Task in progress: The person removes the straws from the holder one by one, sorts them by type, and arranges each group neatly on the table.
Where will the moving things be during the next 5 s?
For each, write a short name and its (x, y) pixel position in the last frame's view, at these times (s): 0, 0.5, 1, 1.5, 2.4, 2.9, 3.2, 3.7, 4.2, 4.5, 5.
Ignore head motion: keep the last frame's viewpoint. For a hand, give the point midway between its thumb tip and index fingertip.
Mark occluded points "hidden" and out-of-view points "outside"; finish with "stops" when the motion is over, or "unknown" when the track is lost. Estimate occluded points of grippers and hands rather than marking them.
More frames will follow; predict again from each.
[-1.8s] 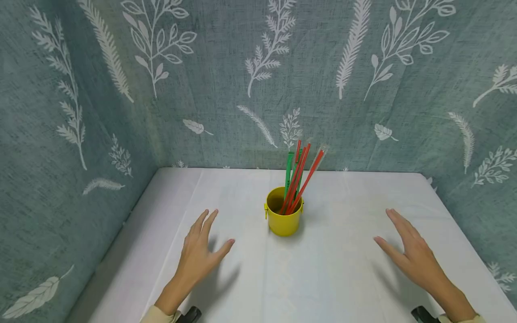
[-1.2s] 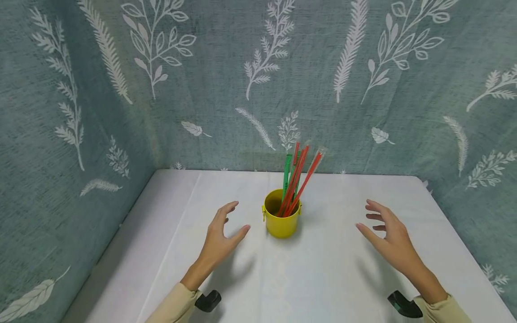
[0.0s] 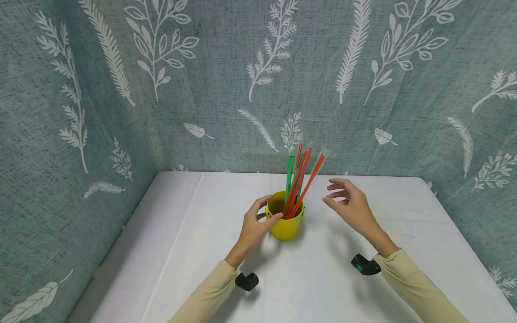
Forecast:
red wrapped straw: (309, 185) (309, 185) (307, 186) (308, 185) (324, 167) (330, 166) (331, 174) (331, 187) (326, 197) (324, 201) (322, 207)
right hand: (318, 188) (304, 183) (297, 187) (298, 186) (318, 163) (326, 156) (326, 161) (326, 169) (320, 177) (316, 181) (313, 188)

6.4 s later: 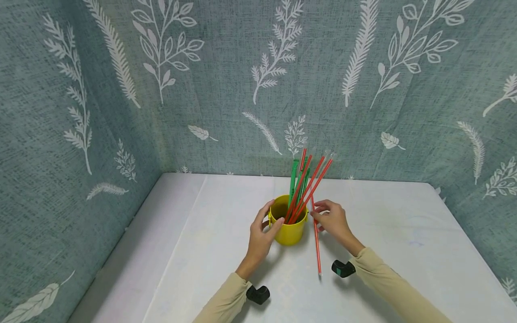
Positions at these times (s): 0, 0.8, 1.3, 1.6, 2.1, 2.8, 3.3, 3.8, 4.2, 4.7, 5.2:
right hand: (305, 208) (303, 213) (303, 213) (307, 213) (313, 206) (313, 194) (310, 188) (307, 187) (306, 186) (308, 181) (311, 177)

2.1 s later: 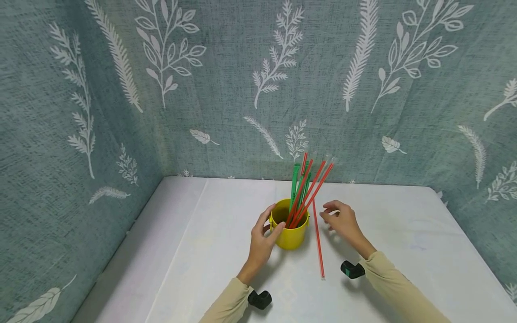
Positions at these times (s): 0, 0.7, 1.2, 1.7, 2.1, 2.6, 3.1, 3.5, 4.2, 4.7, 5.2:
red wrapped straw: (309, 192) (309, 192) (309, 192) (309, 193) (309, 193) (314, 192) (317, 189) (322, 186) (338, 181) (347, 180) (357, 183)
right hand: (314, 210) (314, 198) (311, 192) (308, 190) (307, 190) (309, 185) (313, 181) (319, 178) (337, 170) (348, 170) (358, 173)

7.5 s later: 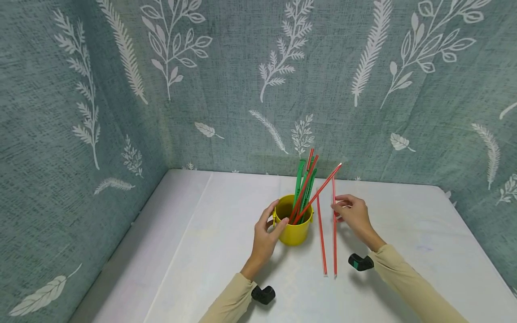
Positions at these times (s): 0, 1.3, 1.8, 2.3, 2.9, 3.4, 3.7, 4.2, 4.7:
right hand: (326, 201) (320, 209) (321, 210) (325, 205) (328, 197) (326, 189) (323, 187) (320, 187) (316, 185)

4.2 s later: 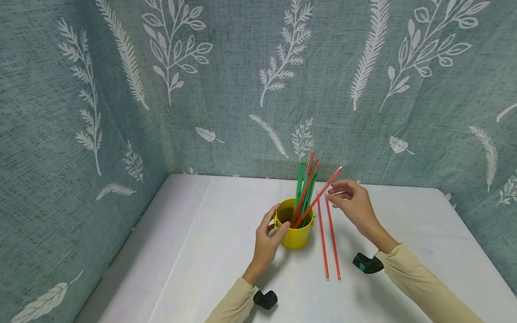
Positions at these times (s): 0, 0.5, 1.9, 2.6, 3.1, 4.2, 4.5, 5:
red wrapped straw: (318, 196) (319, 196) (331, 192) (339, 189) (353, 186) (374, 186) (375, 189) (376, 191)
right hand: (321, 190) (317, 188) (332, 181) (345, 176) (360, 174) (383, 176) (383, 179) (379, 179)

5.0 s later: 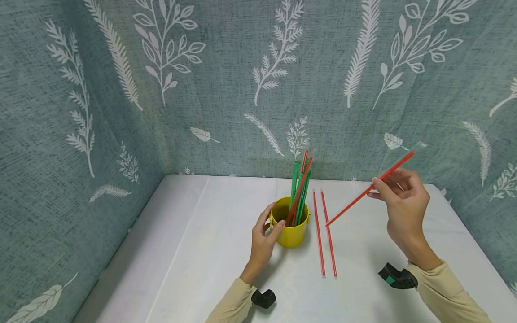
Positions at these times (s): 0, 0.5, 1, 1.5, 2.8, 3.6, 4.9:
red wrapped straw: (370, 188) (369, 190) (365, 197) (360, 205) (345, 226) (342, 234) (341, 235)
right hand: (372, 176) (367, 176) (365, 177) (357, 182) (335, 197) (328, 207) (331, 198)

